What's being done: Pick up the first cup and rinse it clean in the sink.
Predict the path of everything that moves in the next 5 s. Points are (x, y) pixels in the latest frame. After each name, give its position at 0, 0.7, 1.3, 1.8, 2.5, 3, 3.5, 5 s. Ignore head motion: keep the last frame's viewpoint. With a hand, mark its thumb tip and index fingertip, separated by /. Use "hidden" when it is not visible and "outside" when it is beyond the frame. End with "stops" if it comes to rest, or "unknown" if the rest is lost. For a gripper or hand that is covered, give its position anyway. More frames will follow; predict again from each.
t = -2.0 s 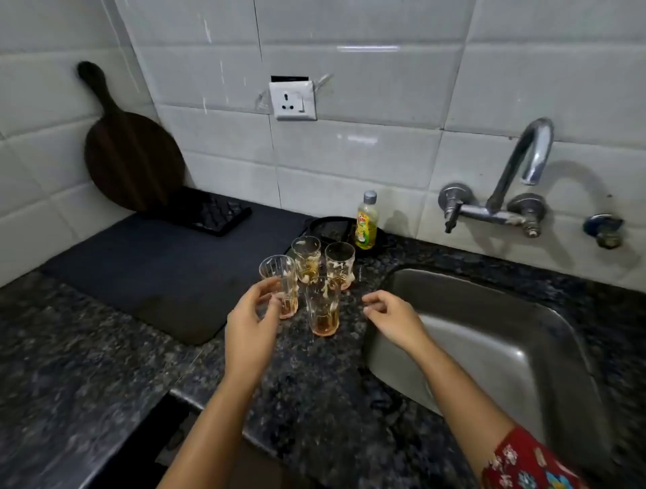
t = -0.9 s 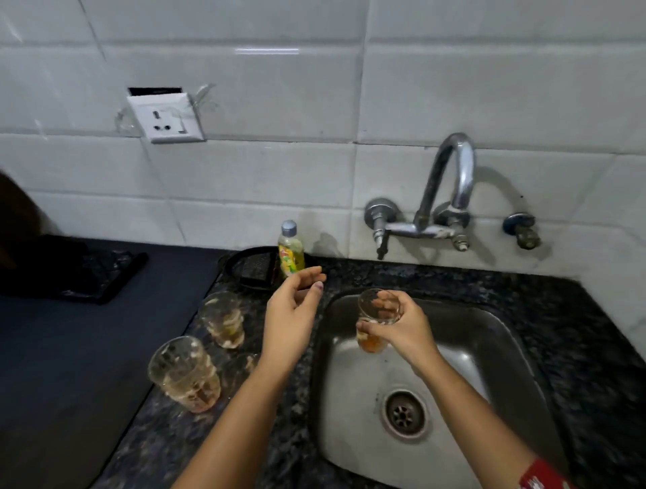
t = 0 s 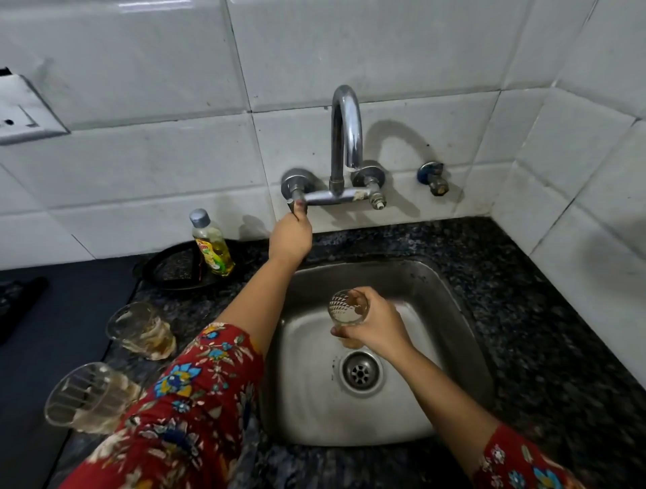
small patterned drinking glass: (350, 316) (347, 316) (347, 318) (352, 320) (353, 323) (350, 329) (349, 323) (354, 308)
left hand: (297, 198)/(306, 232) (358, 346)/(351, 308) (352, 341)/(352, 309) (361, 342)/(359, 313) (363, 343)/(360, 317) (353, 355)/(358, 318) (354, 345)/(358, 316) (358, 321)/(354, 305)
right hand: (328, 330)/(346, 297) (332, 339)/(343, 294) (355, 326)/(352, 328) (365, 325)/(360, 326) (363, 335)/(358, 336) (363, 333)/(362, 336) (359, 333)/(353, 335) (356, 323)/(343, 324)

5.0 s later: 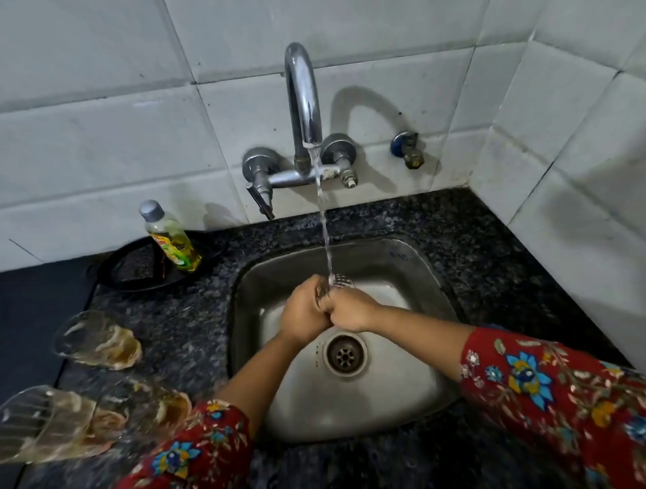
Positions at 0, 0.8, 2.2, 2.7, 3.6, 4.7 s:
small patterned drinking glass: (330, 296) (331, 302) (316, 306) (320, 303) (320, 288) (321, 276)
left hand: (336, 308)/(331, 292) (336, 329)/(338, 293) (330, 308)/(343, 293) (338, 309)/(347, 297) (342, 300)/(343, 275) (341, 287)/(325, 270)
right hand: (334, 310)/(322, 312) (342, 313)/(327, 314) (335, 282)/(332, 283) (329, 283)/(333, 290) (332, 267)/(323, 268) (319, 260)/(318, 279)

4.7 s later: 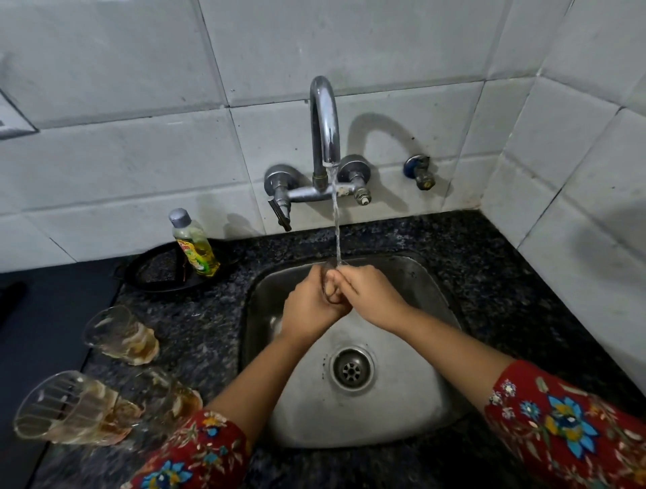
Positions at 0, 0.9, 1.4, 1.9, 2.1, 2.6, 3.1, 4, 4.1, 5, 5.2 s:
small patterned drinking glass: (332, 287) (330, 296) (339, 287) (338, 312) (331, 317) (331, 283) (337, 290) (353, 299) (351, 291) (334, 300) (330, 294)
left hand: (351, 299)/(336, 282) (349, 316)/(350, 283) (357, 301)/(348, 265) (355, 301)/(336, 269) (324, 288)/(349, 309) (316, 267)/(348, 272) (351, 269)/(331, 279) (359, 291)/(357, 270) (329, 265)/(341, 260) (316, 293)/(346, 307) (319, 286)/(347, 298)
right hand: (331, 271)/(329, 290) (336, 292)/(335, 296) (335, 278)/(332, 287) (329, 254)/(331, 281) (327, 288)/(322, 282) (340, 294)/(330, 252) (336, 313)/(351, 282) (335, 321)/(336, 290) (330, 318)/(336, 284) (314, 303)/(329, 286) (301, 293)/(325, 280)

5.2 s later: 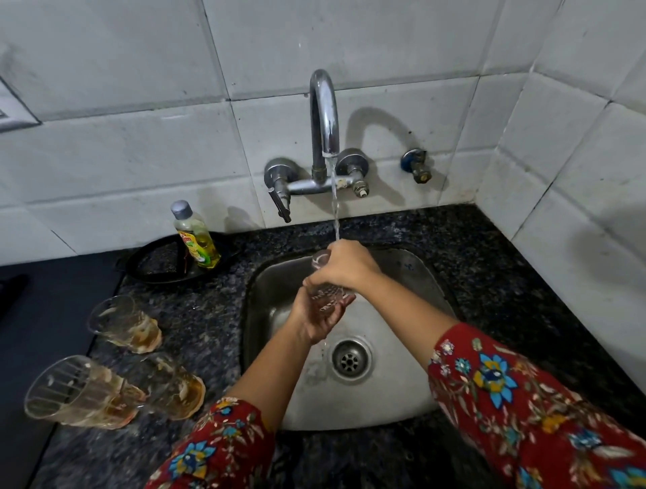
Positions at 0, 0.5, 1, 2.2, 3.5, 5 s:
small patterned drinking glass: (329, 283) (344, 296) (341, 288) (362, 296) outside outside
left hand: (318, 276)/(346, 287) (328, 241)/(296, 235) (303, 220)/(277, 190) (338, 302)/(336, 294) outside outside
right hand: (301, 281)/(325, 269) (322, 301)/(338, 277) (328, 308)/(346, 274) (352, 319)/(361, 271) outside outside

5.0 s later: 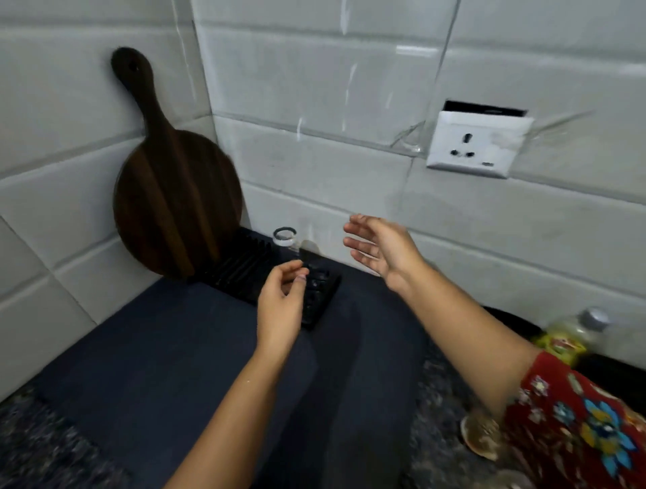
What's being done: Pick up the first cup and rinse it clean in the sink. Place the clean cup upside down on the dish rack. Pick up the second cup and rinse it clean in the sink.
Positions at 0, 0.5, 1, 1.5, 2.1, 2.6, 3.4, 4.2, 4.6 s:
small patterned drinking glass: (485, 434) (485, 434) (485, 434) (492, 420) outside outside outside outside outside
left hand: (300, 276)/(304, 263) (583, 397)/(590, 382) outside outside/(577, 472) outside outside outside outside outside
right hand: (355, 220)/(351, 221) outside outside (498, 457)/(491, 400) outside outside outside unknown

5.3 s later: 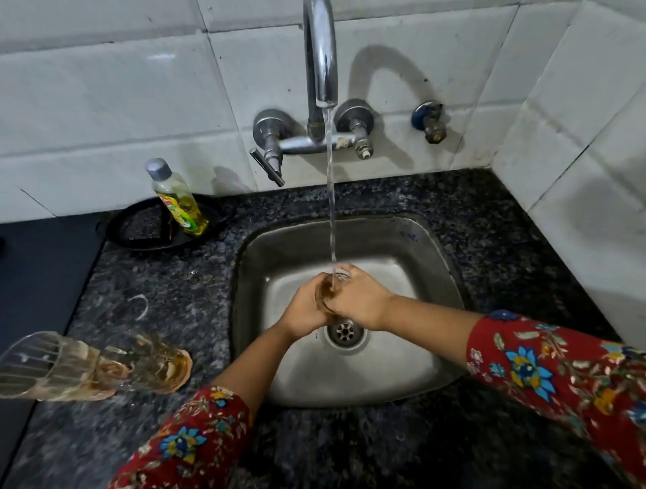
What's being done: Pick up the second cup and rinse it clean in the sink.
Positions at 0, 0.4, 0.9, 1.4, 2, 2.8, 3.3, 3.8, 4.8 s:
small patterned drinking glass: (331, 295) (316, 307) (318, 294) (327, 286) (330, 280) (332, 287) (310, 305) (324, 278) (328, 275)
left hand: (340, 321)/(340, 288) (302, 315)/(312, 289) (304, 312)/(311, 276) (335, 317)/(339, 277) (336, 310)/(340, 272) (338, 318)/(345, 276) (290, 303)/(300, 278) (339, 304)/(346, 275) (347, 290)/(350, 269)
right hand: (341, 307)/(330, 305) (357, 312)/(334, 299) (361, 299)/(343, 285) (340, 295)/(322, 276) (344, 293)/(335, 296) (340, 299)/(334, 298) (349, 305)/(333, 305) (345, 276)/(337, 275) (333, 263)/(332, 266)

